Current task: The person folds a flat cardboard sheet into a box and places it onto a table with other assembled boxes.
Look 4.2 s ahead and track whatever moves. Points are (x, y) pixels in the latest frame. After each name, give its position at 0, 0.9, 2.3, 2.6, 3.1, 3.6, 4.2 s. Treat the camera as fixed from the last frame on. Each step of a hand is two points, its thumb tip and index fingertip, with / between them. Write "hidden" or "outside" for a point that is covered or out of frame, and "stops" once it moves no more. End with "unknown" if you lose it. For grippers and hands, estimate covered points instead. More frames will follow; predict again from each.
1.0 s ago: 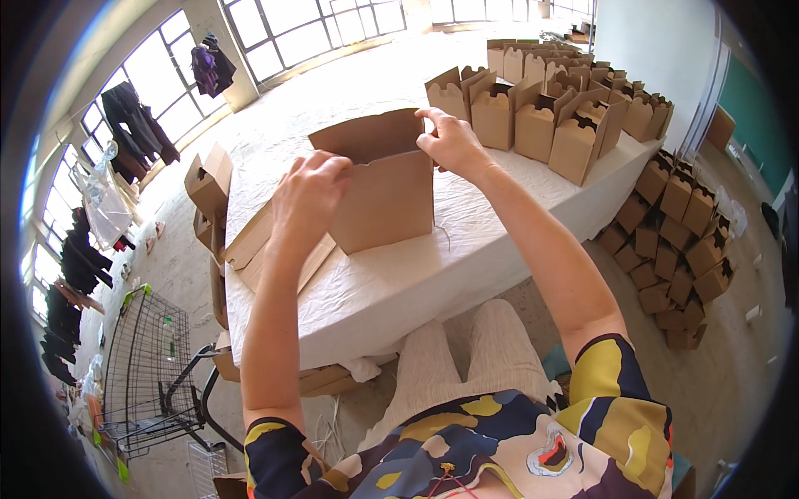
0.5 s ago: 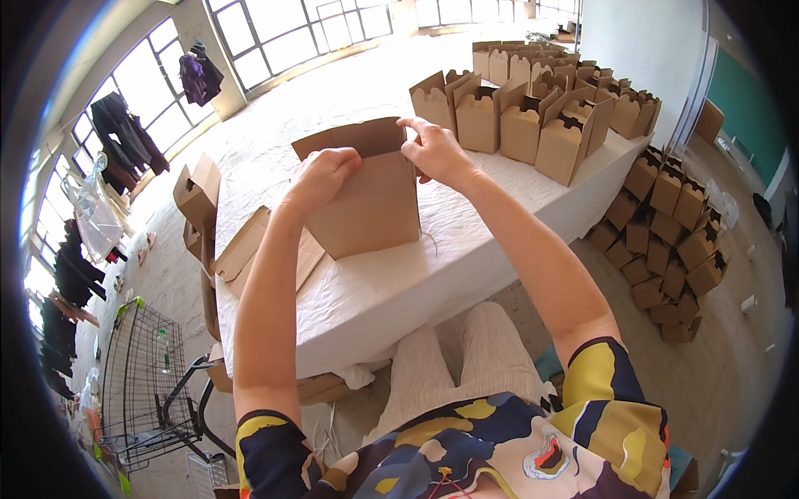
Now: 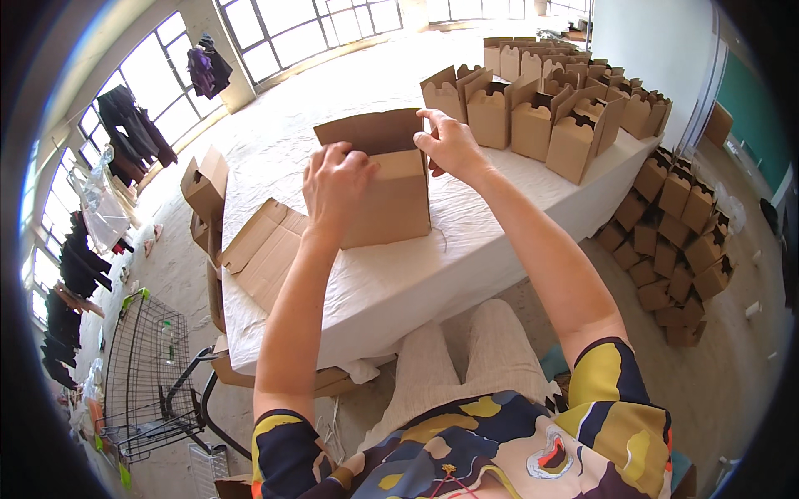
brown cardboard box: (378, 185) (389, 201) (401, 212) (402, 207) (381, 210) (376, 204) (387, 202)
left hand: (372, 169)/(363, 160) (347, 201)/(361, 177) (389, 182)/(385, 184) (405, 199)/(394, 193) (374, 191)/(379, 177) (362, 200)/(373, 198) (377, 212)/(359, 197)
right hand: (417, 136)/(421, 115) (399, 159)/(412, 152) (417, 153)/(422, 161) (421, 160)/(423, 158) (383, 201)/(419, 152) (403, 142)/(414, 117) (400, 135)/(404, 116)

